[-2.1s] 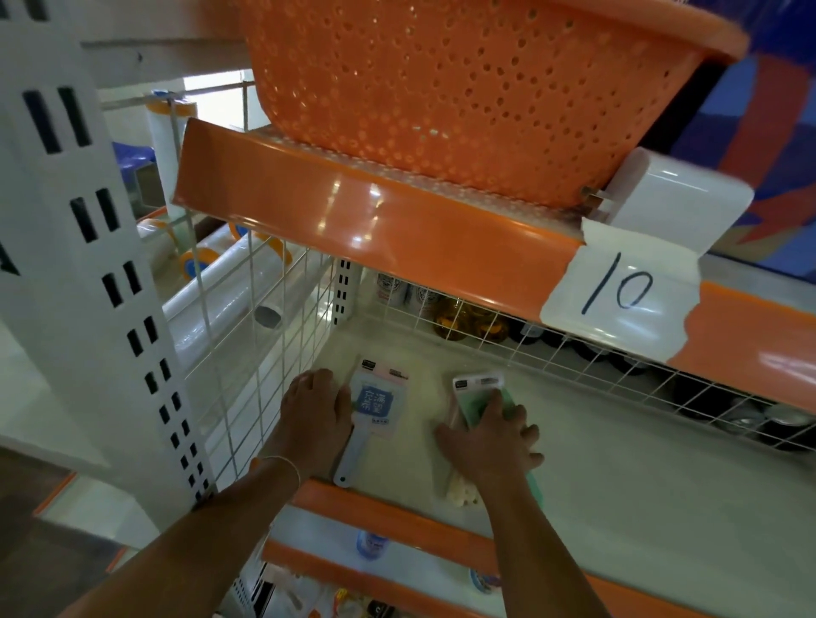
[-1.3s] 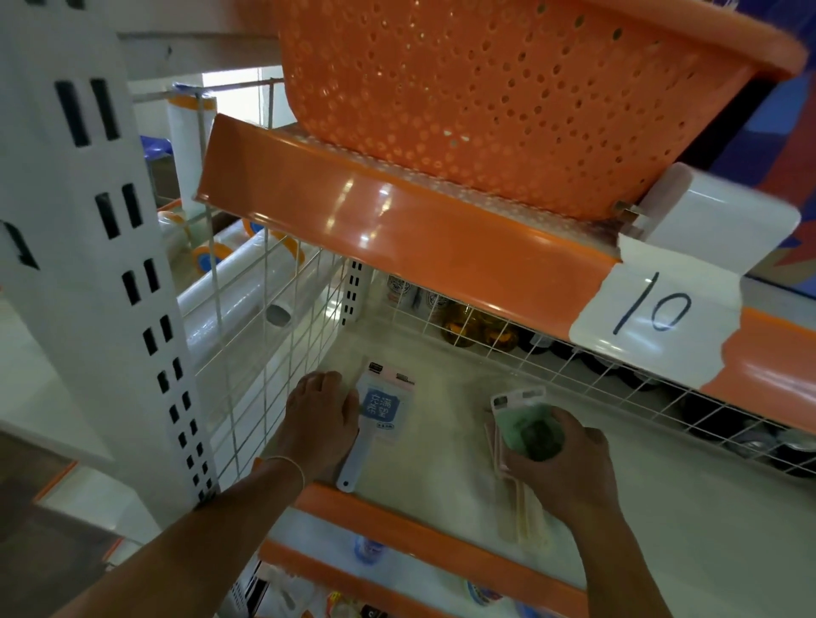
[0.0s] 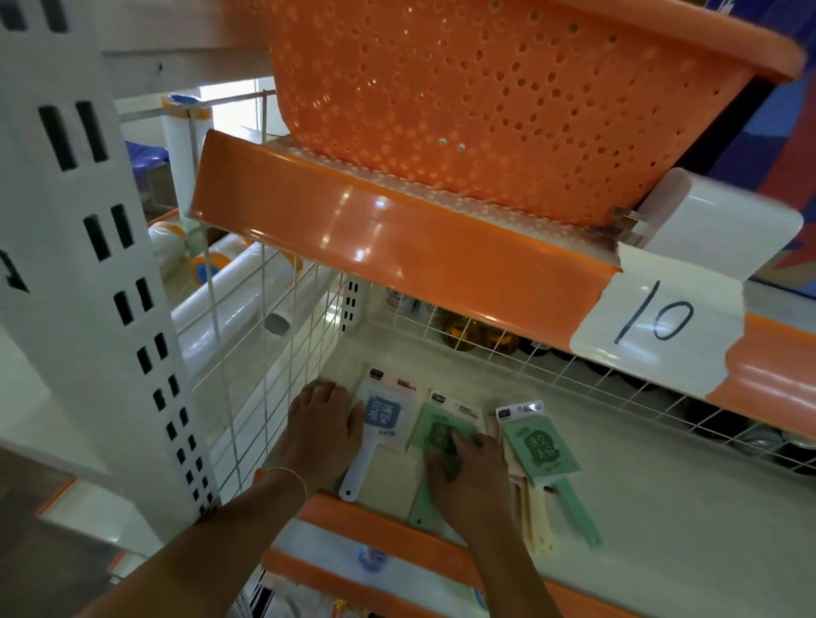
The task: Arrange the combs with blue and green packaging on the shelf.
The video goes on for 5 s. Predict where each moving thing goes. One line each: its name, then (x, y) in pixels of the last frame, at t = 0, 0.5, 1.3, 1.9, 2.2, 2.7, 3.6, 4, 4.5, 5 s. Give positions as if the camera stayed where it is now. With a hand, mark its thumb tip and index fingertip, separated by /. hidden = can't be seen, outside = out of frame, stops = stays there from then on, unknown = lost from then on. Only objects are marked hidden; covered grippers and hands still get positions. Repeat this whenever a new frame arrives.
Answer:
green packaged comb: (547, 463) (547, 463) (547, 463) (541, 453) (519, 437) (450, 438) (433, 447) stops
left hand: (359, 403)/(344, 407) (357, 406)/(351, 408) (358, 405)/(348, 404) (362, 408)/(348, 392) (370, 411)/(355, 389) (366, 406)/(353, 394) (366, 406)/(351, 405) (365, 408)/(351, 404) (359, 411)/(343, 417) (364, 412)/(343, 411)
right hand: (432, 451)/(454, 430) (433, 457)/(440, 446) (470, 450)/(469, 437) (506, 470)/(558, 426) (496, 442)/(530, 413) (428, 428)/(456, 422) (429, 435)/(444, 432) (435, 442)/(450, 421) (432, 449)/(449, 430) (412, 444)/(462, 422)

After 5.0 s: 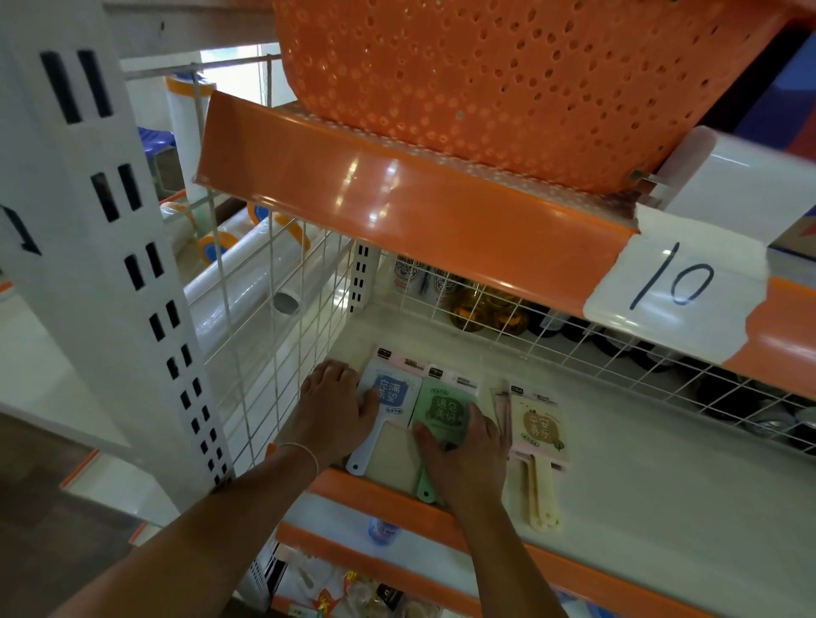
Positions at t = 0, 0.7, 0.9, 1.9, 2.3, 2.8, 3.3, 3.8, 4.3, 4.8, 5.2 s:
yellow packaged comb: (541, 445) (541, 445) (541, 445) (537, 436) (567, 446) (567, 434) (544, 413) (540, 437) (512, 445) (503, 445) (497, 447)
left hand: (373, 391)/(352, 390) (371, 389)/(353, 387) (371, 389)/(354, 388) (372, 381)/(351, 358) (369, 377)/(348, 355) (374, 384)/(357, 369) stops
right hand: (420, 422)/(470, 401) (462, 421)/(459, 413) (464, 423)/(460, 410) (508, 430)/(560, 410) (536, 448)/(572, 440) (537, 437)/(576, 416) (552, 404)/(536, 405) (517, 418)/(542, 424) (508, 444)/(516, 451) (503, 445)/(512, 433) (505, 445)/(504, 445)

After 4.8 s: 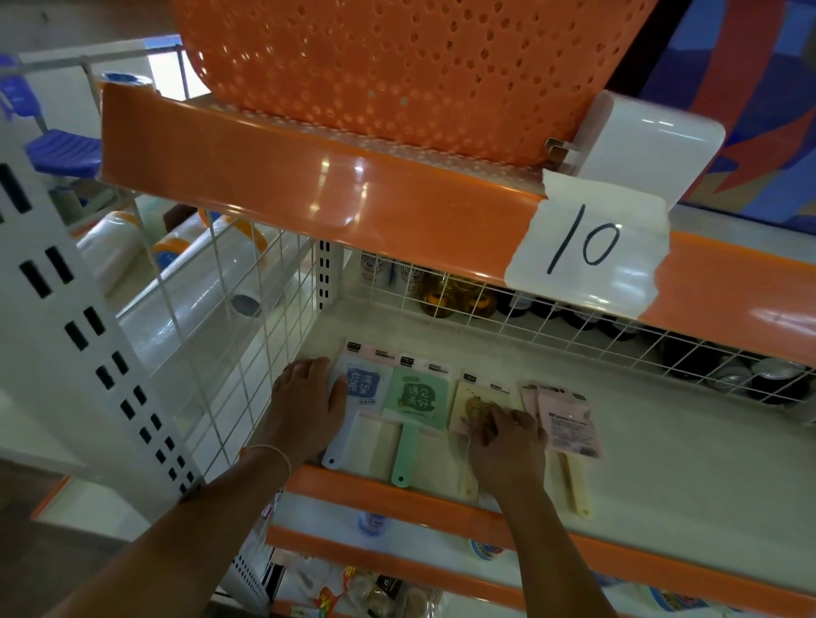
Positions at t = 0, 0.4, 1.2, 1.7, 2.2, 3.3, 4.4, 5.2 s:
yellow packaged comb: (570, 438) (570, 438) (570, 438) (559, 423) (562, 411) (497, 419) (473, 427) (473, 427)
left hand: (342, 380)/(325, 369) (342, 380)/(325, 367) (342, 379)/(325, 368) (341, 378)/(324, 361) (404, 401)/(389, 377) (333, 373)/(320, 379) (347, 380)/(326, 372) (345, 381)/(326, 373)
right hand: (478, 425)/(488, 413) (479, 424)/(481, 424) (479, 410)/(479, 391) (529, 418)/(565, 402) (540, 411)/(570, 394) (509, 402)/(506, 390) (481, 418)/(503, 420) (490, 423)/(508, 419)

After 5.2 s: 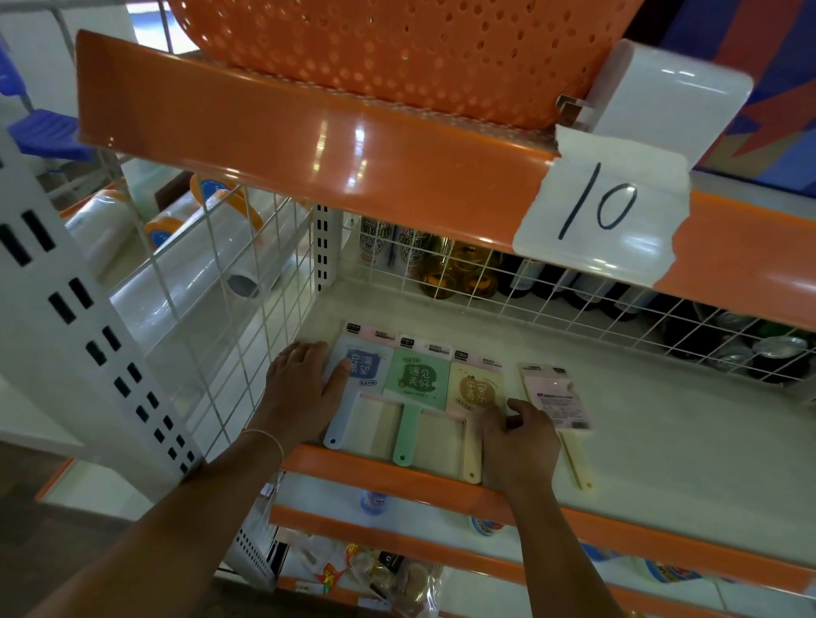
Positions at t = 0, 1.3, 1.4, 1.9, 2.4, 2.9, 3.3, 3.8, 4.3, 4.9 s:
yellow packaged comb: (474, 406) (513, 424) (513, 424) (513, 424) (513, 424) (513, 424) (513, 424) (513, 424) hidden hidden
yellow packaged comb: (560, 414) (574, 418) (575, 421) (577, 422) (593, 406) (591, 431) (567, 432) (500, 405) (480, 408) (479, 407)
left hand: (345, 362)/(326, 355) (499, 464)/(461, 460) (496, 464)/(463, 462) (497, 462)/(471, 474) (549, 417)/(541, 449) (545, 399)/(558, 401) (532, 397)/(525, 357) (410, 402)/(414, 396) (423, 424)/(415, 403) (425, 428)/(414, 410)
right hand: (491, 403)/(509, 399) (570, 434)/(570, 422) (568, 438)/(570, 425) (567, 442)/(573, 430) (585, 430)/(579, 427) (595, 432)/(583, 416) (566, 421)/(569, 393) (513, 396)/(515, 391) (497, 403)/(502, 428) (496, 401)/(495, 422)

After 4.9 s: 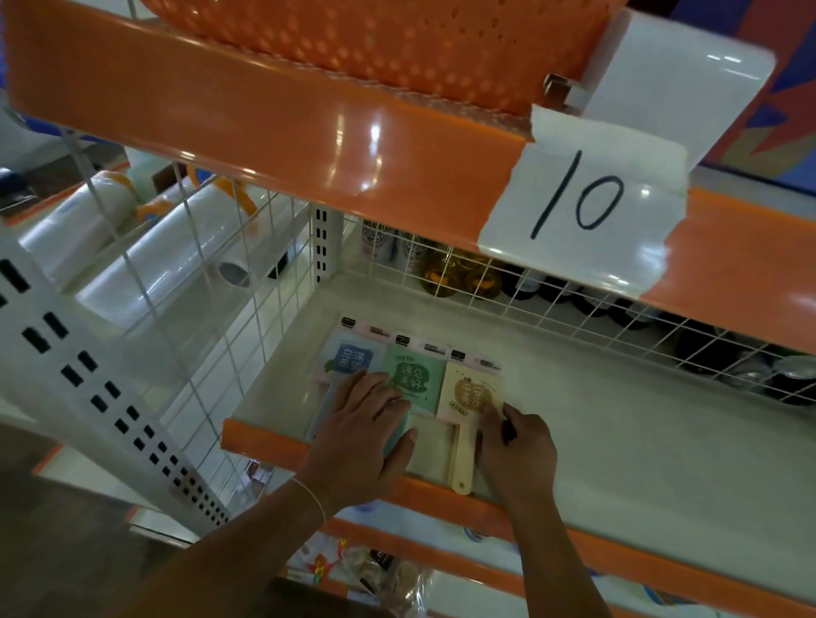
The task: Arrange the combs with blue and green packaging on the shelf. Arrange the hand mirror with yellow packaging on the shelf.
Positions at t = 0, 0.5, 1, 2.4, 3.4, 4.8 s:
left hand: (411, 430)/(402, 410) (419, 433)/(405, 412) (469, 494)/(435, 485) (460, 487)/(432, 488) (499, 436)/(481, 438) outside
right hand: (489, 406)/(488, 427) (498, 406)/(491, 413) (501, 417)/(489, 420) (502, 418)/(492, 414) (573, 410)/(563, 413) outside

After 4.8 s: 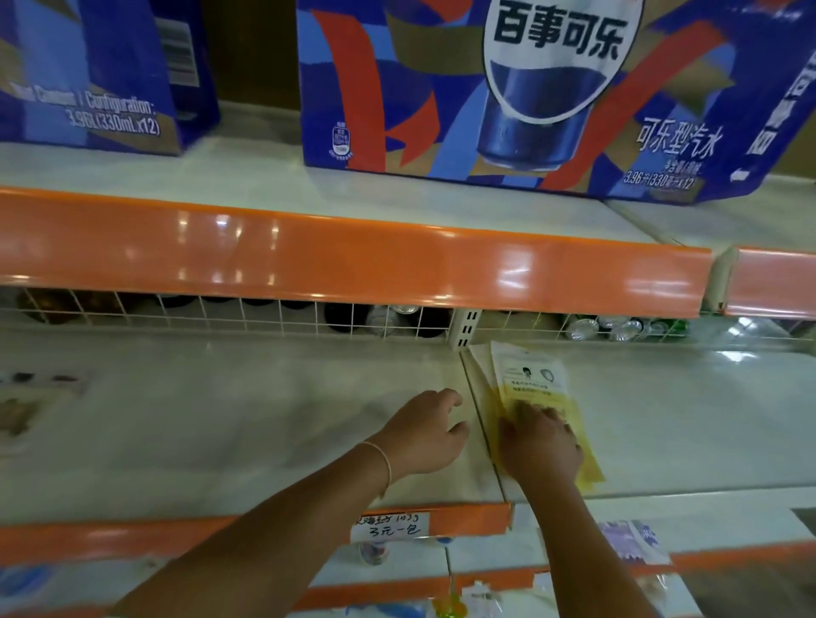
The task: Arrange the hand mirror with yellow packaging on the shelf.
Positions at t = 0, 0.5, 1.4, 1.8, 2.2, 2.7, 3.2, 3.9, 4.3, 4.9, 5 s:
hand mirror in yellow packaging: (542, 414) (432, 392) (170, 460) (156, 455) (119, 434) (97, 439) stops
left hand: (469, 419)/(460, 394) (415, 375)/(424, 392) (135, 385)/(125, 425) outside/(7, 393) outside outside outside (311, 411)/(318, 383) (480, 397)/(476, 385) (496, 400)/(489, 395) (492, 393)/(489, 398)
right hand: (507, 422)/(516, 417) (477, 384)/(473, 402) (171, 436)/(181, 421) (154, 429)/(179, 412) (97, 434)/(150, 395) (64, 459)/(116, 440) (86, 451)/(125, 443) (383, 430)/(413, 423) (504, 419)/(542, 410) (534, 418)/(531, 420) (541, 404)/(541, 410)

